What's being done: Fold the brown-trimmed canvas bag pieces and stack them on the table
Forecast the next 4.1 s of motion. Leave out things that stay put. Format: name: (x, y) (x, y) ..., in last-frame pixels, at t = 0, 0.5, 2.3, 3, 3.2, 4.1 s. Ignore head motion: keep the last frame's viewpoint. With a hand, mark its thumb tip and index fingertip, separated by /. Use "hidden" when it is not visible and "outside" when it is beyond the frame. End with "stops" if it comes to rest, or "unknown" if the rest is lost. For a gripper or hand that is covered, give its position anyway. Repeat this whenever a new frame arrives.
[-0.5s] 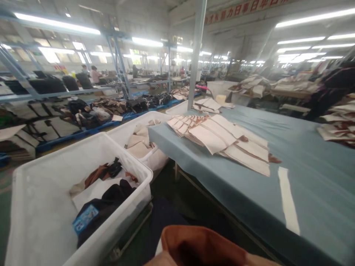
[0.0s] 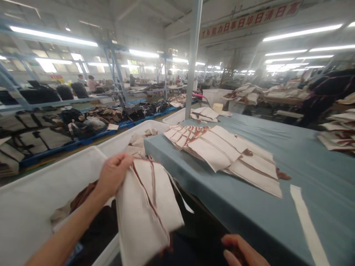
cream canvas bag with brown lining: (147, 211) (141, 160) stops
cream canvas bag with brown lining: (219, 147) (219, 147) (215, 206) outside outside outside
left hand: (132, 160)/(128, 169) (152, 164)/(146, 169) unknown

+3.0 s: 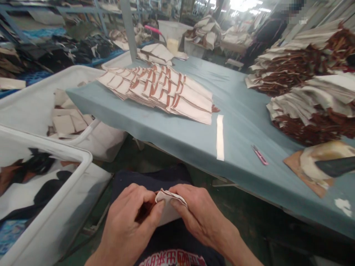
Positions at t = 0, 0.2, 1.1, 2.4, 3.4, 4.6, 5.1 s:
cream canvas bag with brown lining: (168, 205) (157, 198) (158, 208) (158, 202) (160, 206) (162, 222) (147, 212)
left hand: (156, 196)/(154, 211) (163, 205)/(166, 214) (162, 216)/(167, 231) (168, 216)/(170, 228) (163, 216)/(170, 227) (156, 219)/(148, 237) (147, 206)/(148, 218)
right hand: (168, 199)/(165, 202) (166, 206)/(169, 206) (167, 209)/(172, 216) (176, 208)/(172, 217) (170, 219)/(168, 231) (145, 223)/(163, 219) (156, 219)/(160, 220)

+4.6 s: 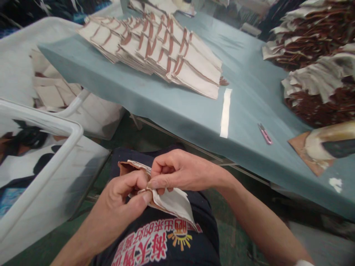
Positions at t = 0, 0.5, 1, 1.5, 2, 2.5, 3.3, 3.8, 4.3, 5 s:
cream canvas bag with brown lining: (158, 192) (142, 183) (142, 192) (137, 179) (135, 180) (149, 172) (144, 186) (150, 193) (163, 195) (155, 194)
left hand: (151, 190)/(143, 205) (142, 177)/(144, 189) (136, 183)/(133, 203) (136, 187)/(147, 191) (130, 173)/(130, 194) (142, 175)/(145, 198) (156, 190)/(151, 208) (158, 193)/(154, 216) (148, 185)/(144, 204) (142, 178)/(143, 192)
right hand: (137, 192)/(159, 189) (152, 189)/(156, 191) (137, 197)/(150, 200) (148, 189)/(150, 194) (154, 190)/(142, 193) (158, 183)/(160, 187) (165, 193)/(162, 198) (143, 229)/(151, 190) (140, 207)/(164, 192) (146, 187)/(156, 187)

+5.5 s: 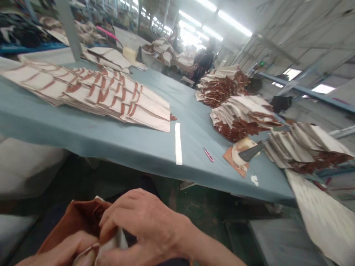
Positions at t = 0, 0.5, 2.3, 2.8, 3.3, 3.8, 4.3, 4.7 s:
cream canvas bag with brown lining: (89, 233) hidden hidden (156, 177) (141, 200) (106, 255) (98, 260) (91, 259)
white fabric strip: hidden hidden (194, 108) (178, 126) (130, 182) (99, 219) (116, 219) (116, 245)
right hand: (98, 258)/(104, 239) (179, 164)/(178, 161) (196, 92)/(196, 93) (177, 112)/(180, 116) (150, 157)/(158, 168) (118, 205)/(114, 204) (118, 205)/(119, 223) (106, 240)/(109, 252)

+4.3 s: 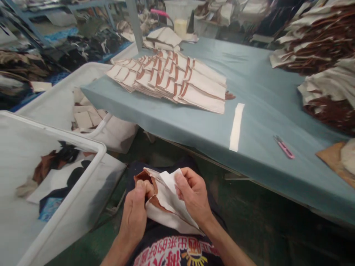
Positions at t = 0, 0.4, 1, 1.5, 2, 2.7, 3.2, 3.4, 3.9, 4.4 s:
cream canvas bag with brown lining: (162, 203) (157, 200) (161, 188) (162, 191) (164, 187) (148, 189) (158, 203) (164, 209) (177, 215) (176, 215)
white fabric strip: (172, 181) (173, 199) (184, 188) (181, 188) (176, 191) (172, 203) (180, 223) (187, 252) (177, 251) (165, 242)
left hand: (142, 179)/(146, 204) (158, 200)/(161, 210) (166, 186)/(178, 185) (161, 183)/(172, 180) (163, 184)/(168, 187) (156, 190)/(164, 201) (160, 196)/(169, 209) (163, 204)/(171, 224) (157, 200)/(168, 208) (158, 198)/(174, 204)
right hand: (174, 171)/(174, 185) (166, 192)/(168, 201) (176, 178)/(175, 188) (169, 175)/(169, 184) (163, 177)/(164, 187) (160, 186)/(169, 190) (163, 186)/(176, 192) (162, 213)/(161, 191) (168, 206)/(186, 204) (163, 204)/(175, 204)

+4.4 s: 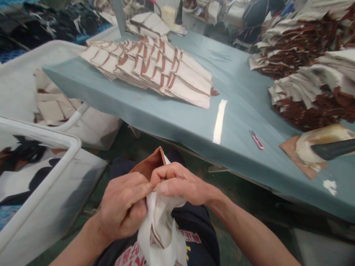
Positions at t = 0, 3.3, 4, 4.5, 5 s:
cream canvas bag with brown lining: (160, 207) (142, 215) (138, 210) (166, 193) (155, 220)
white fabric strip: (148, 235) hidden (87, 232) (131, 213) (95, 250)
right hand: (145, 196)/(159, 196) (162, 176)/(169, 173) (162, 184)/(182, 183) (152, 178)/(174, 174) (153, 198)/(169, 185)

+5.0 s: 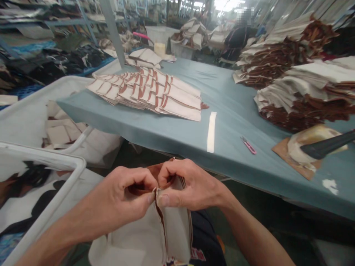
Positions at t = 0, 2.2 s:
cream canvas bag with brown lining: (153, 225) (142, 217)
right hand: (149, 204)/(164, 193) (150, 210)/(150, 212)

